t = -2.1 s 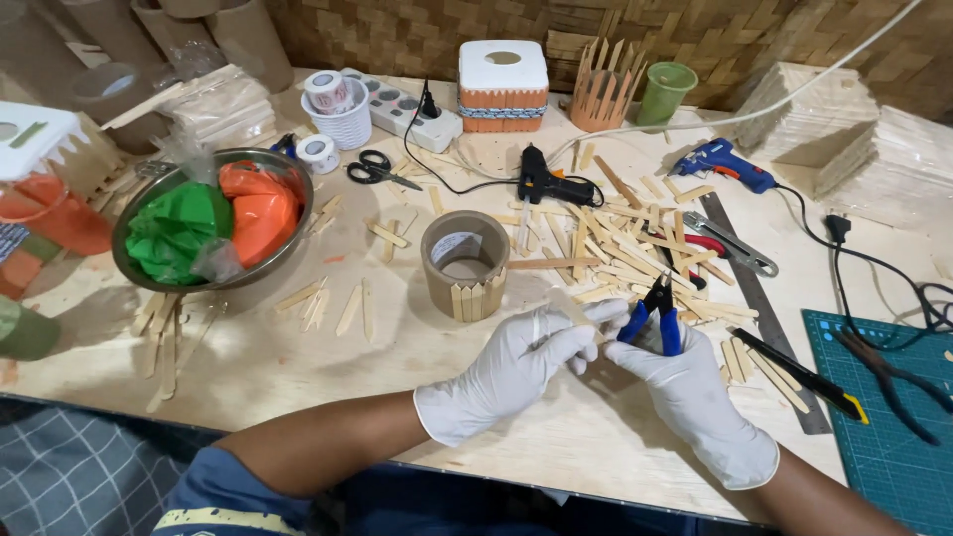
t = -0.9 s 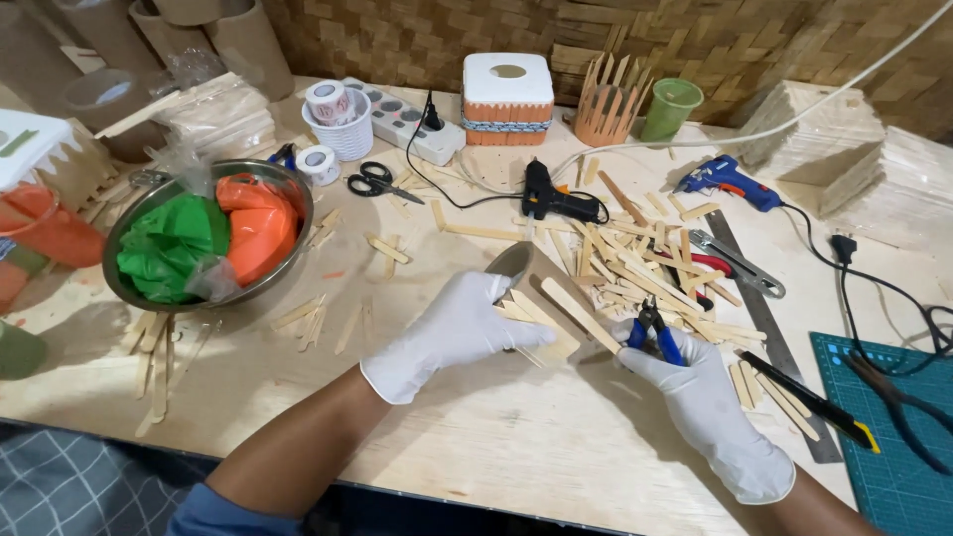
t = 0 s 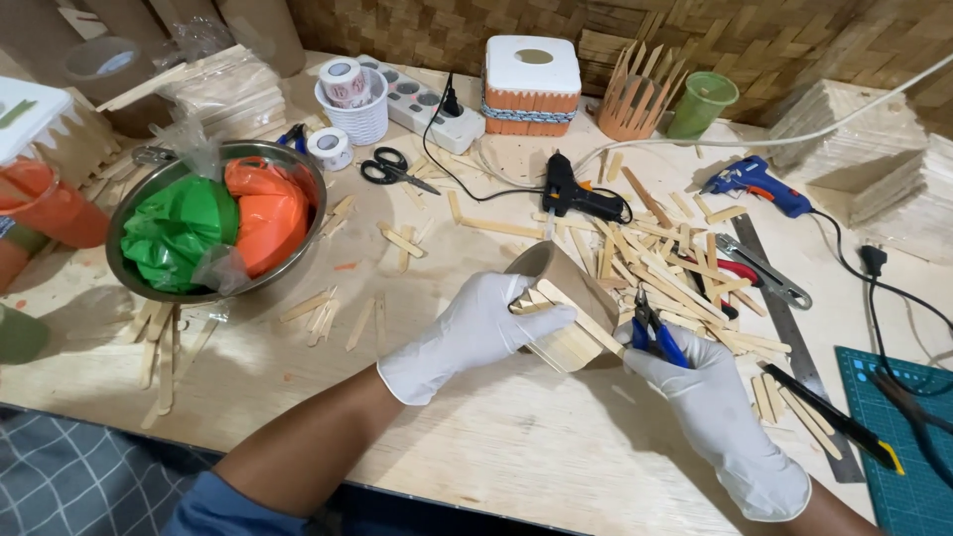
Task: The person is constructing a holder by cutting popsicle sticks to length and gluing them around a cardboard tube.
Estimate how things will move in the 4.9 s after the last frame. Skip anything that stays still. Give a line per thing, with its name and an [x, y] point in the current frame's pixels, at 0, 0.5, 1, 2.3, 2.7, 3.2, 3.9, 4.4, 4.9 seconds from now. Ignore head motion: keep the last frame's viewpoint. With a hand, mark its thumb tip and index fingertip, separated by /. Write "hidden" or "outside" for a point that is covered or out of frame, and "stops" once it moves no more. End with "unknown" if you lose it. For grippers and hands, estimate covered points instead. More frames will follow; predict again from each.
cardboard tube with glued sticks: [563, 305] [560, 307] [560, 306] [558, 306] [559, 306] [537, 278] [513, 256] stops
blue-handled cutting pliers: [651, 326] [648, 326] [645, 333] [641, 332] [640, 337] [669, 320] [585, 338] stops
wooden popsicle stick: [579, 317] [576, 322] [578, 323] [575, 320] [574, 321] [557, 291] [535, 274] stops
left hand: [571, 314]/[560, 310] [568, 315]/[563, 304] [566, 314]/[558, 311] [565, 309]/[565, 297] [562, 308]/[561, 302] [536, 280]/[515, 245] [514, 275]/[497, 296] [515, 278]/[502, 279] [518, 277]/[507, 264]
right hand: [626, 354]/[619, 329] [622, 357]/[617, 338] [623, 361]/[619, 339] [620, 358]/[615, 337] [621, 359]/[614, 336] [668, 345]/[638, 328] [604, 352]/[557, 348] [595, 348]/[559, 343] [593, 347]/[560, 343]

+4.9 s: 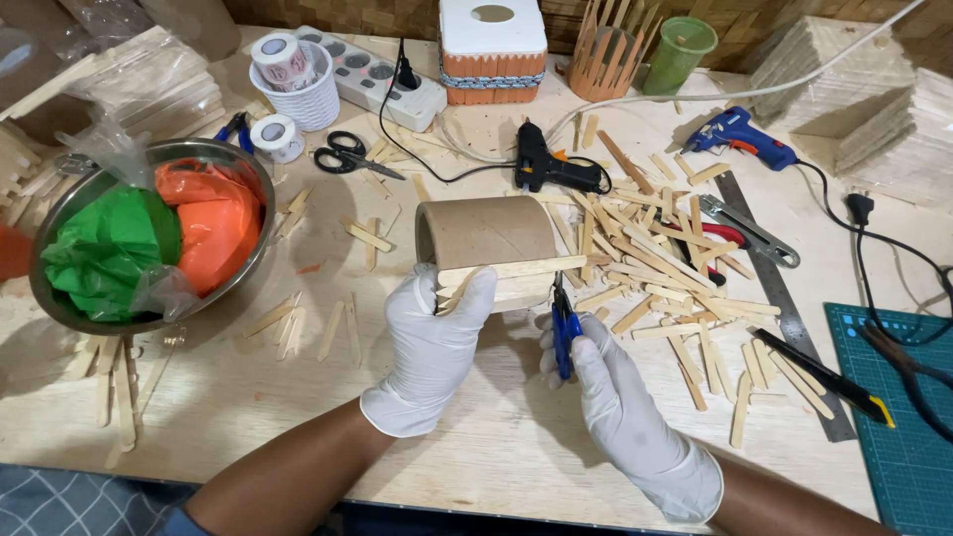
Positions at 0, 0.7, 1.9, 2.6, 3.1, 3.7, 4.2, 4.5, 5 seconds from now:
cardboard tube with glued sticks: [485, 250] [485, 252] [464, 231] [428, 241] [417, 266] stops
blue-handled cutting pliers: [563, 323] [566, 324] [616, 297] [610, 315] [601, 325] [604, 310] [608, 319] [611, 318] [620, 317]
wooden popsicle stick: [514, 268] [519, 274] [580, 246] [547, 267] [551, 291] [584, 274] [593, 278] [594, 279] [597, 270]
left hand: [491, 272]/[479, 258] [496, 276]/[487, 251] [499, 245]/[463, 261] [494, 293]/[439, 278] [555, 291]/[541, 269] [575, 280]/[575, 291] [582, 281]/[565, 328] [583, 287]/[567, 328] [582, 280]/[586, 297]
right hand: [578, 339]/[544, 334] [574, 343]/[547, 341] [629, 312]/[597, 328] [619, 337]/[596, 342] [611, 347]/[594, 346] [625, 329]/[587, 307] [636, 335]/[589, 318] [636, 341]/[594, 328] [627, 336]/[616, 307]

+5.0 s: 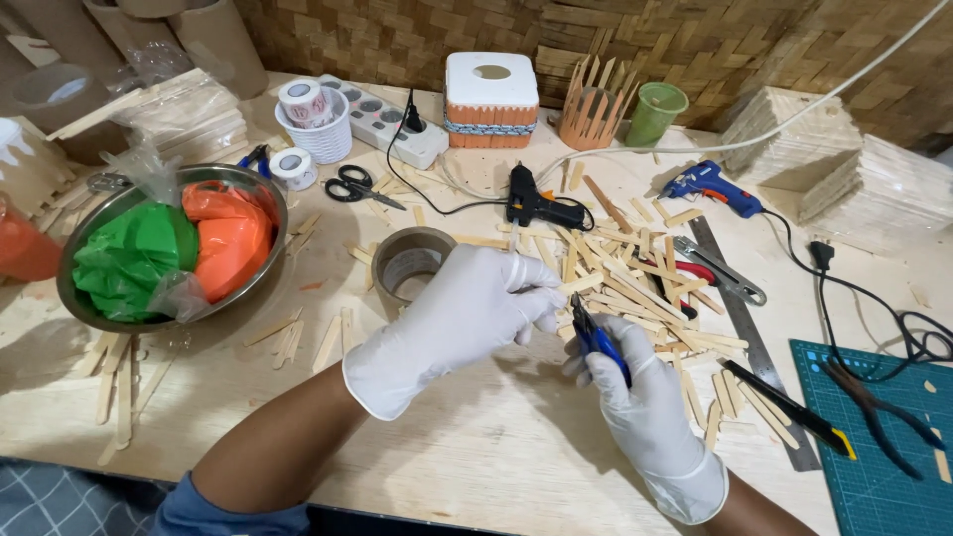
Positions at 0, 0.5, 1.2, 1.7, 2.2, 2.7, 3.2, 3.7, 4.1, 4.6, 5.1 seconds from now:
wooden popsicle stick: [569, 287] [566, 284] [567, 293] [567, 298] [569, 298] [570, 302] stops
left hand: [556, 295]/[560, 312] [551, 292]/[547, 326] [556, 296]/[544, 331] [553, 307]/[550, 332] [551, 310]/[551, 330] [558, 310]/[555, 334] [560, 311]/[571, 322] [560, 321]/[565, 339] [557, 314]/[547, 339] [560, 313]/[572, 320] [551, 320]/[568, 334]
right hand: [599, 353]/[591, 328] [595, 350]/[582, 364] [597, 352]/[598, 349] [600, 353]/[573, 347] [602, 357]/[575, 345] [601, 357]/[575, 344] [598, 357]/[575, 351] [597, 359]/[585, 367] [594, 364]/[573, 341] [597, 366]/[592, 322] [603, 365]/[586, 333]

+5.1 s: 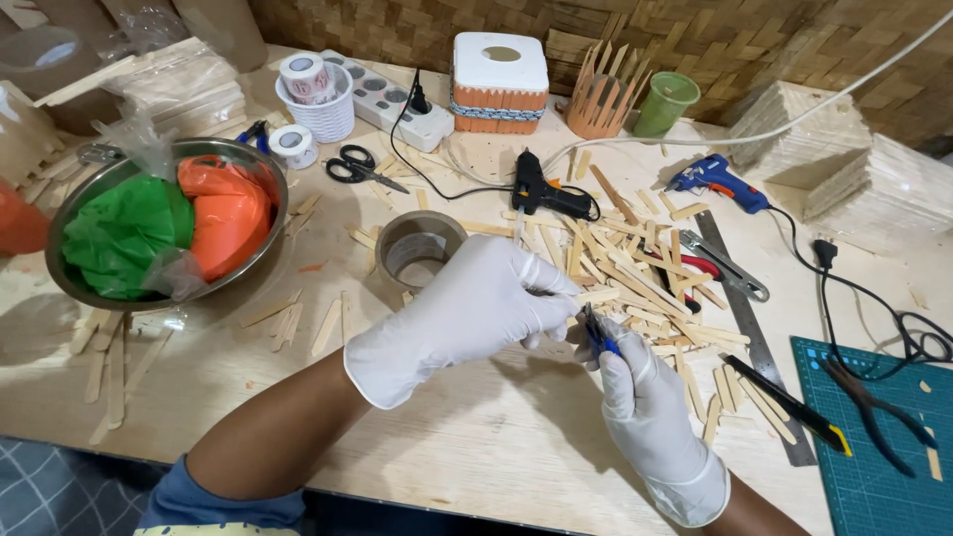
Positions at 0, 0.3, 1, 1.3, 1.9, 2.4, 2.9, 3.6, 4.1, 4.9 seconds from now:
wooden popsicle stick: [585, 298] [586, 303] [588, 306] [588, 310] [588, 308] [589, 309] [588, 313] [589, 300] [592, 268] [590, 272]
left hand: [564, 311]/[580, 325] [561, 316]/[563, 341] [566, 319]/[567, 345] [568, 322]/[583, 333] [561, 324]/[558, 349] [559, 327]/[545, 347] [555, 328]/[535, 346] [570, 309]/[565, 340] [576, 273]/[568, 318] [568, 277]/[573, 287]
right hand: [610, 358]/[594, 325] [610, 358]/[586, 333] [612, 359]/[579, 352] [617, 369]/[602, 337] [614, 360]/[584, 347] [616, 360]/[600, 350] [615, 355]/[605, 352] [609, 357]/[605, 318] [622, 342]/[597, 314] [633, 368]/[590, 328]

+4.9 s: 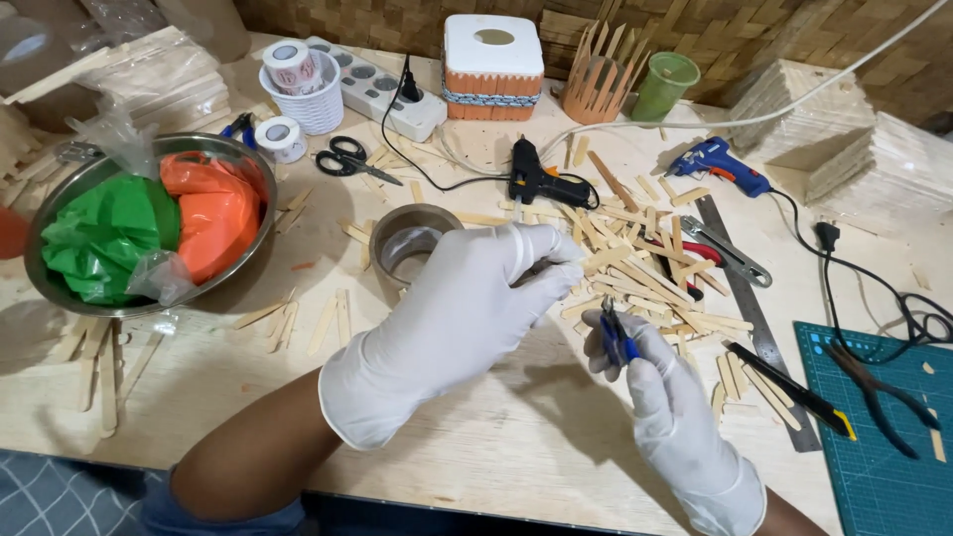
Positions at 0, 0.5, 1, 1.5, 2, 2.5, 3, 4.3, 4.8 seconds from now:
blue-handled cutting pliers: [616, 333] [618, 327] [621, 333] [618, 334] [616, 334] [617, 339] [630, 352] stops
wooden popsicle stick: [593, 264] [602, 281] [603, 286] [600, 292] [597, 295] [599, 301] [609, 308] [603, 307] [611, 316]
left hand: [570, 270]/[575, 279] [576, 291]/[587, 300] [571, 300]/[593, 306] [575, 307]/[588, 292] [574, 307]/[579, 320] [565, 321]/[556, 338] [575, 320]/[582, 333] [580, 315]/[546, 337] [583, 324]/[559, 344]
right hand: [638, 361]/[592, 319] [639, 356]/[608, 327] [635, 356]/[609, 325] [638, 360]/[601, 328] [634, 358]/[604, 340] [631, 363]/[604, 343] [638, 363]/[616, 349] [633, 362]/[618, 321] [633, 369]/[619, 339]

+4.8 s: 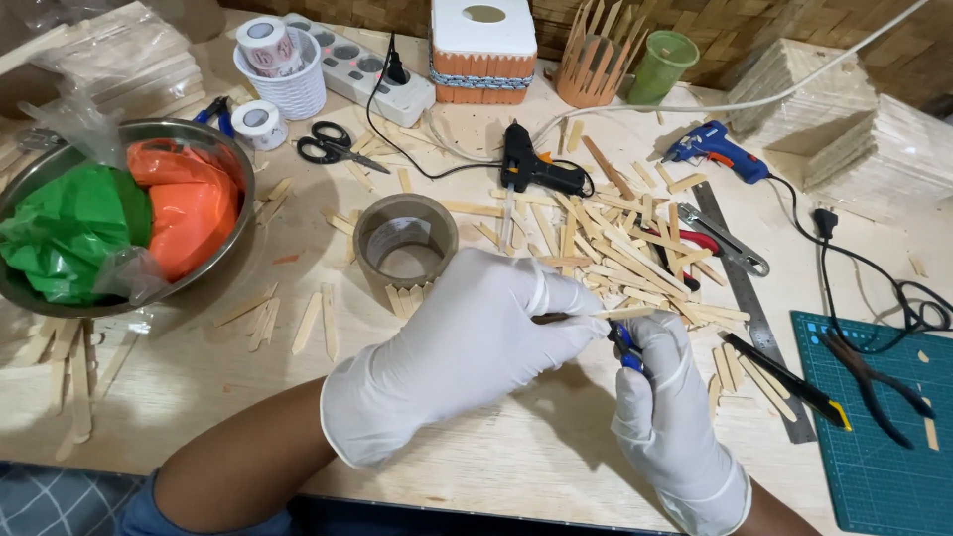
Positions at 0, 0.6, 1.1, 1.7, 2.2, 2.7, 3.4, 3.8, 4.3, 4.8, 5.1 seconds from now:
blue-handled cutting pliers: [625, 347] [624, 352] [618, 343] [615, 343] [621, 342] [610, 348] [679, 376] [665, 315] [646, 285] [665, 356] [669, 304]
wooden popsicle stick: [610, 314] [610, 318] [606, 311] [602, 295] [607, 302] [612, 307] [611, 328] [589, 314] [584, 332] [574, 328] [575, 323]
left hand: [581, 323]/[555, 344] [574, 330]/[531, 341] [576, 322]/[578, 334] [581, 309]/[586, 308] [581, 311]/[573, 342] [582, 320]/[566, 352] [588, 344]/[600, 329] [577, 332]/[580, 332] [571, 335]/[583, 325] [566, 340]/[578, 338] [570, 336]/[582, 331]
right hand: [632, 367]/[617, 335] [626, 364]/[624, 337] [624, 354]/[606, 348] [629, 366]/[610, 332] [629, 358]/[607, 336] [638, 365]/[607, 327] [682, 379]/[646, 361] [667, 321]/[629, 327] [591, 301]/[597, 298] [632, 317]/[634, 316] [647, 294]/[657, 272]

